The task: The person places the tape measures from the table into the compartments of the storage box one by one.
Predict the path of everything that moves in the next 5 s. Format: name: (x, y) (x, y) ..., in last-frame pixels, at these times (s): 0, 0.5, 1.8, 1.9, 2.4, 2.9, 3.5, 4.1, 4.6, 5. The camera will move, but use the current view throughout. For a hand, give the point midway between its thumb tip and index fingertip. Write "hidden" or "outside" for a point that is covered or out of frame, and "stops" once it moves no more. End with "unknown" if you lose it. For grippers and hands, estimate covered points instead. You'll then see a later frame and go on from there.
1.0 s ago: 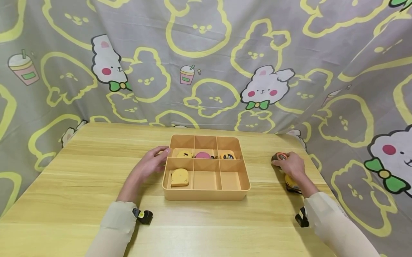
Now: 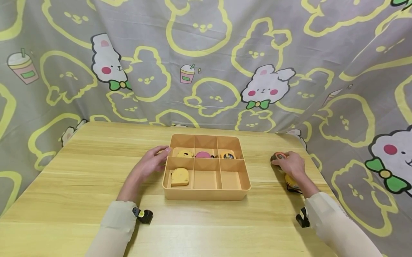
black and orange tape measure: (279, 158) (278, 155) (249, 144) (247, 143) (236, 145) (229, 148) (221, 153) (216, 158) (213, 162) (213, 162)
right hand: (281, 158) (280, 156) (248, 146) (245, 146) (235, 147) (227, 149) (219, 155) (213, 161) (210, 164) (209, 164)

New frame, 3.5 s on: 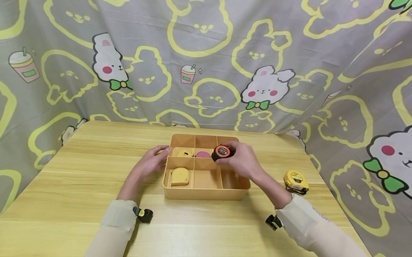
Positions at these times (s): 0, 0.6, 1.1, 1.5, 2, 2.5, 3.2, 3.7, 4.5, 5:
black and orange tape measure: (221, 153) (216, 158) (213, 161) (213, 162) (208, 163) (208, 164) (207, 165) (207, 166) (206, 170) (205, 173)
right hand: (219, 155) (214, 161) (210, 164) (209, 164) (205, 166) (204, 167) (204, 168) (204, 169) (204, 174) (203, 177)

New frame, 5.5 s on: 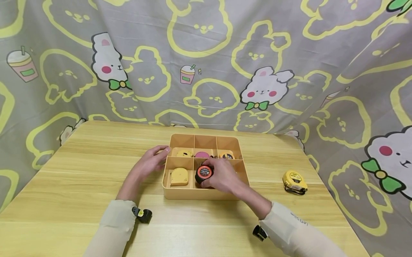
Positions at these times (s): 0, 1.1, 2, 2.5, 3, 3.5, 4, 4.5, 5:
right hand: (201, 178) (201, 179) (202, 175) (206, 167) (210, 163) (218, 162) (229, 161) (235, 158) (239, 157)

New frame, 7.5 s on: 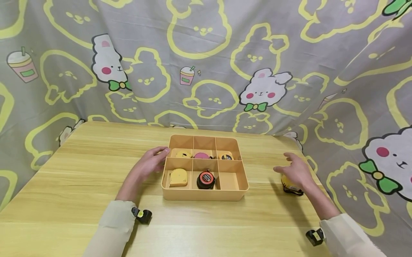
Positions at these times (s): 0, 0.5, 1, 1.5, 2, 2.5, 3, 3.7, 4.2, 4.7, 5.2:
yellow tape measure with black strap: (292, 184) (292, 184) (292, 181) (292, 180) (292, 180) (291, 180) (287, 179) (275, 174) (266, 167) (261, 163) (258, 157)
right hand: (281, 161) (290, 167) (293, 174) (291, 179) (290, 180) (290, 179) (286, 179) (273, 175) (263, 169) (257, 165) (255, 158)

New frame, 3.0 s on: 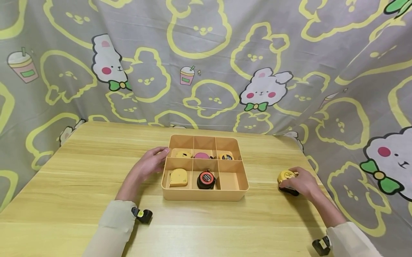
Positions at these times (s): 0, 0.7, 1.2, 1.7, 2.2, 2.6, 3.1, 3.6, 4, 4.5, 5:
yellow tape measure with black strap: (288, 179) (276, 174) (266, 168) (261, 163) (258, 157) (251, 154) (240, 153) (232, 158) (231, 163) (230, 166) (229, 167)
right hand: (287, 179) (273, 175) (263, 169) (257, 165) (255, 158) (248, 155) (237, 155) (229, 161) (228, 165) stops

